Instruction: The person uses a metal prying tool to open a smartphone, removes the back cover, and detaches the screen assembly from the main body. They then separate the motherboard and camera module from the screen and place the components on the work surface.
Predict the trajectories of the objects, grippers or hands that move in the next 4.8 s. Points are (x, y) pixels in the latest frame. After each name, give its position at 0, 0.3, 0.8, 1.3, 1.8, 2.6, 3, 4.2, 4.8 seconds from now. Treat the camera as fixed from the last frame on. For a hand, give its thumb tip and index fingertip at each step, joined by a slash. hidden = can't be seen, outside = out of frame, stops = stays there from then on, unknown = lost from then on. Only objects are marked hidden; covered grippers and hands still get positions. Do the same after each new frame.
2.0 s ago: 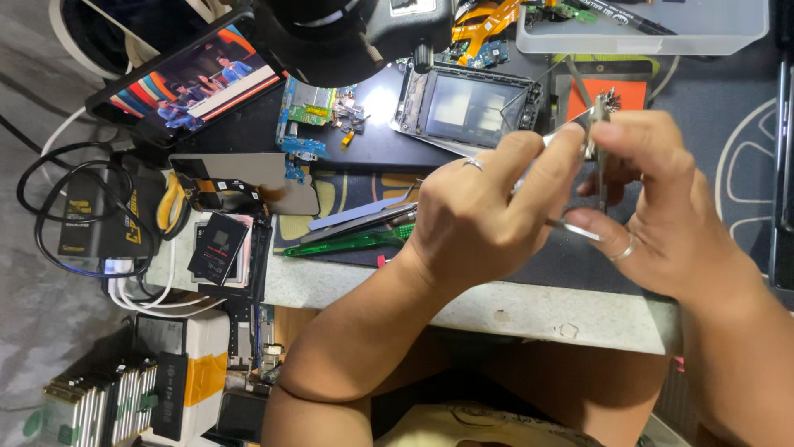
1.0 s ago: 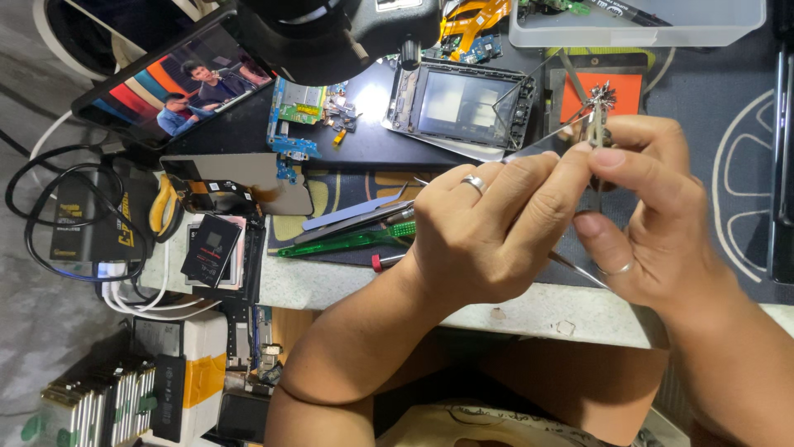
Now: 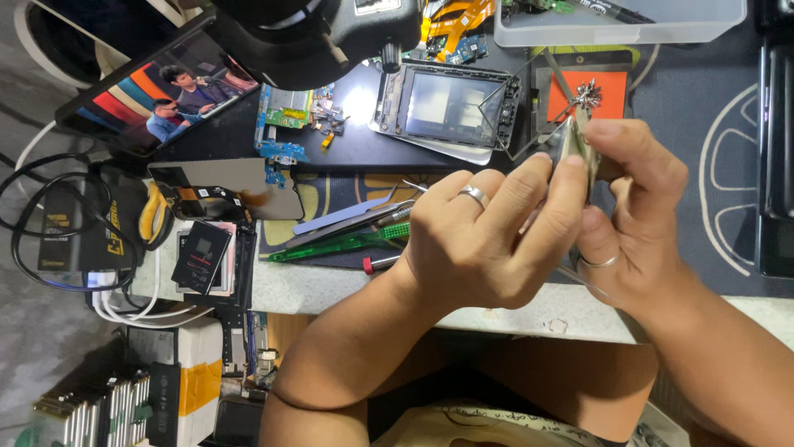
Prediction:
green circuit board: (583, 168) (588, 182) (731, 111) (670, 114) (593, 130) (573, 145) (683, 106) (588, 153) (585, 155)
LCD screen panel: (550, 149) (541, 156) (527, 163) (440, 103) (428, 99) (437, 91) (436, 94) (459, 95) (459, 101)
metal prying tool: (564, 271) (566, 280) (476, 280) (485, 210) (475, 187) (467, 165) (466, 162) (437, 143) (431, 192)
left hand: (554, 192)/(574, 154) (556, 191)/(565, 192) (528, 176)/(536, 167) (461, 131)/(485, 117) (472, 148)/(496, 118) (457, 136)/(462, 133) (461, 130)/(463, 127) (420, 127)/(434, 115) (545, 228)/(564, 215)
right hand: (581, 214)/(614, 139) (604, 198)/(618, 125) outside/(694, 95) (757, 64)/(656, 65) (622, 102)/(577, 66) (587, 105)/(598, 72) (730, 70)/(713, 49) (622, 101)/(617, 62) (617, 150)/(601, 65)

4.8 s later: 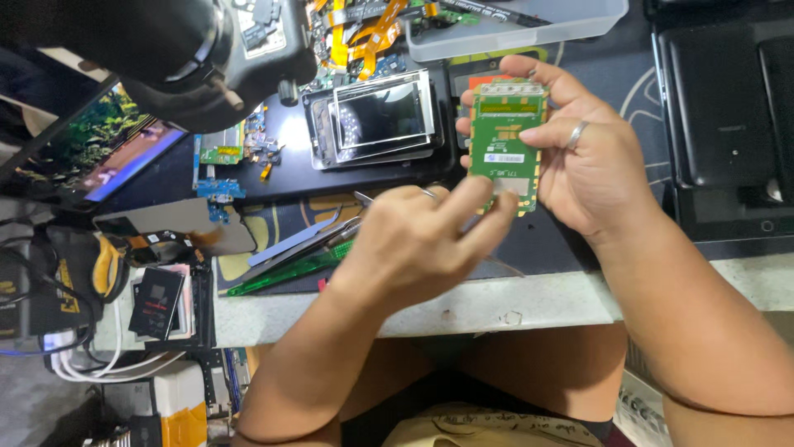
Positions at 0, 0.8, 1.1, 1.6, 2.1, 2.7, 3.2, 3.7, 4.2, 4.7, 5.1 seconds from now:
green circuit board: (506, 147) (517, 113) (512, 124) (517, 156) (505, 191) (496, 217) (519, 159) (514, 146) (523, 142) (533, 169) (499, 231)
metal prying tool: (366, 200) (452, 239) (439, 200) (439, 202) (429, 192) (423, 187) (378, 166) (382, 144) (437, 208) (445, 225) (371, 340)
tiny camera module: hidden hidden hidden hidden (467, 175) (477, 215) (401, 134) (383, 115) stops
left hand: (476, 219)/(489, 204) (467, 188)/(478, 138) (483, 202)/(468, 124) (470, 183)/(468, 150) (466, 181)/(458, 175) (471, 214)/(464, 217) (394, 132)/(391, 135) (392, 109)/(383, 116) (482, 216)/(448, 150) (453, 200)/(456, 171) (423, 383)/(405, 293)
right hand: (531, 138)/(504, 64) (544, 94)/(530, 63) (553, 86)/(544, 58) (540, 118)/(530, 89) (509, 178)/(494, 163) (491, 235)/(494, 203) (543, 142)/(568, 115) (551, 106)/(541, 78) (559, 100)/(541, 71) (570, 173)/(544, 141) (550, 240)/(506, 211)

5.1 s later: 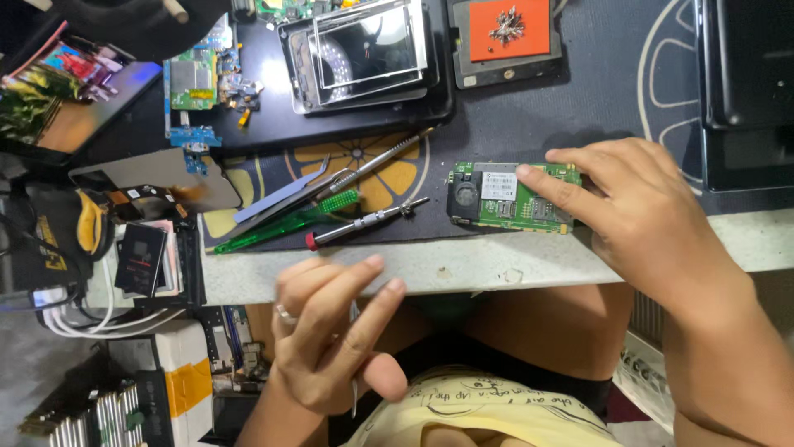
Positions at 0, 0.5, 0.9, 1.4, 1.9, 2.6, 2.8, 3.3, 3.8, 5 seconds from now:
green circuit board: (515, 196) (505, 199) (492, 207) (487, 203) (486, 202) (479, 202) (478, 201) (484, 204) (482, 205) (494, 219)
metal prying tool: (355, 335) (373, 301) (380, 320) (422, 317) (449, 314) (453, 309) (453, 308) (438, 315) (438, 313) (430, 304)
left hand: (415, 387)/(397, 279) (425, 309)/(396, 282) (404, 284)/(411, 267) (442, 288)/(450, 264) (464, 286)/(457, 286) (465, 277)/(455, 280) (464, 273)/(455, 281) (459, 273)/(446, 263) (465, 273)/(443, 271) (453, 260)/(441, 259)
right hand: (574, 206)/(524, 173) (570, 169)/(605, 170) (477, 244)/(475, 177) (472, 229)/(472, 178) (475, 230)/(466, 177) (473, 228)/(468, 171) (471, 227)/(468, 172) (470, 233)/(471, 177) (470, 235)/(472, 180) (487, 234)/(493, 172)

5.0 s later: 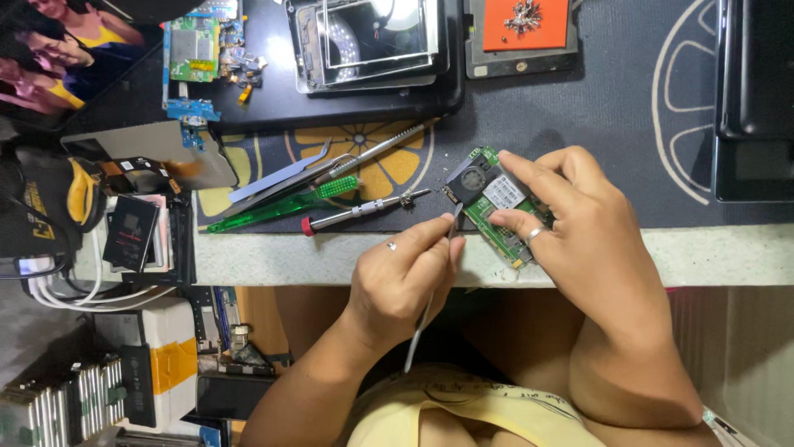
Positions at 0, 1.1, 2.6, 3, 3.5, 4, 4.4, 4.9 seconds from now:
green circuit board: (501, 205) (489, 213) (456, 184) (465, 215) (446, 216) (448, 216) (439, 213) (440, 217)
metal prying tool: (433, 288) (425, 280) (383, 288) (377, 302) (368, 308) (401, 304) (412, 307) (409, 298)
left hand: (458, 245)/(446, 243) (446, 242)/(445, 228) (415, 236)/(404, 233) (402, 250)/(402, 241) (381, 267)/(389, 245) (416, 272)/(431, 254) (426, 278)/(438, 261) (428, 274)/(434, 263)
right hand: (493, 220)/(503, 156) (483, 218)/(495, 162) (525, 171)/(546, 129) (522, 183)/(518, 131) (501, 224)/(477, 196) (494, 240)/(469, 182) (482, 237)/(460, 190) (485, 241)/(468, 185)

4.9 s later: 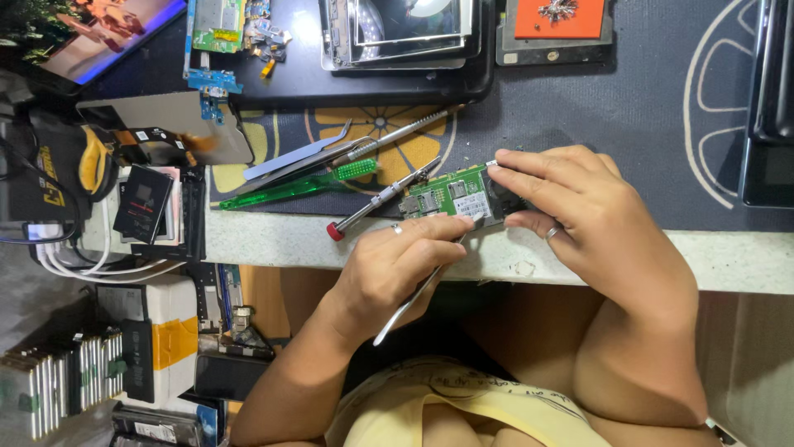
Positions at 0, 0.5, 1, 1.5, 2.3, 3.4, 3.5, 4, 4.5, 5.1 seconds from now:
metal prying tool: (426, 282) (435, 291) (442, 299) (460, 304) (460, 288) (468, 288) (466, 288) (473, 292) (477, 291) (467, 288)
left hand: (446, 258)/(455, 247) (459, 264)/(463, 255) (465, 276)/(459, 273) (483, 263)/(463, 280) (476, 274)/(470, 262) (490, 291)/(472, 273) (490, 293)/(471, 270) (498, 278)/(473, 276) (496, 252)/(478, 256) (488, 266)/(478, 259)
right hand: (507, 228)/(495, 169) (500, 216)/(492, 167) (501, 218)/(488, 169) (501, 214)/(490, 166) (497, 218)/(485, 167) (503, 214)/(485, 167) (503, 215)/(485, 168) (504, 213)/(487, 165) stops

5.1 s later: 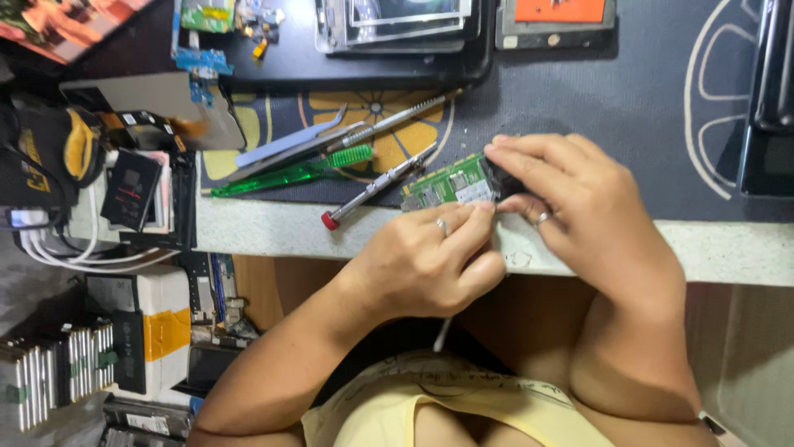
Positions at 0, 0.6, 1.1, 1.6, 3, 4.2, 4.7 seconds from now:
green circuit board: (462, 186) (460, 190) (460, 182) (461, 180) (484, 181) (487, 185) (482, 193)
metal prying tool: (466, 283) (468, 280) (464, 272) (460, 272) (458, 253) (457, 257) (445, 263)
left hand: (487, 261)/(478, 253) (487, 248)/(468, 250) (488, 246)/(471, 243) (486, 246)/(465, 243) (477, 234)/(470, 226) (472, 230)/(466, 225) (459, 242)/(457, 228)
right hand: (506, 201)/(495, 149) (508, 206)/(489, 151) (509, 204)/(486, 154) (510, 203)/(492, 145) (518, 199)/(502, 150) (524, 200)/(509, 141) (499, 198)/(493, 140)

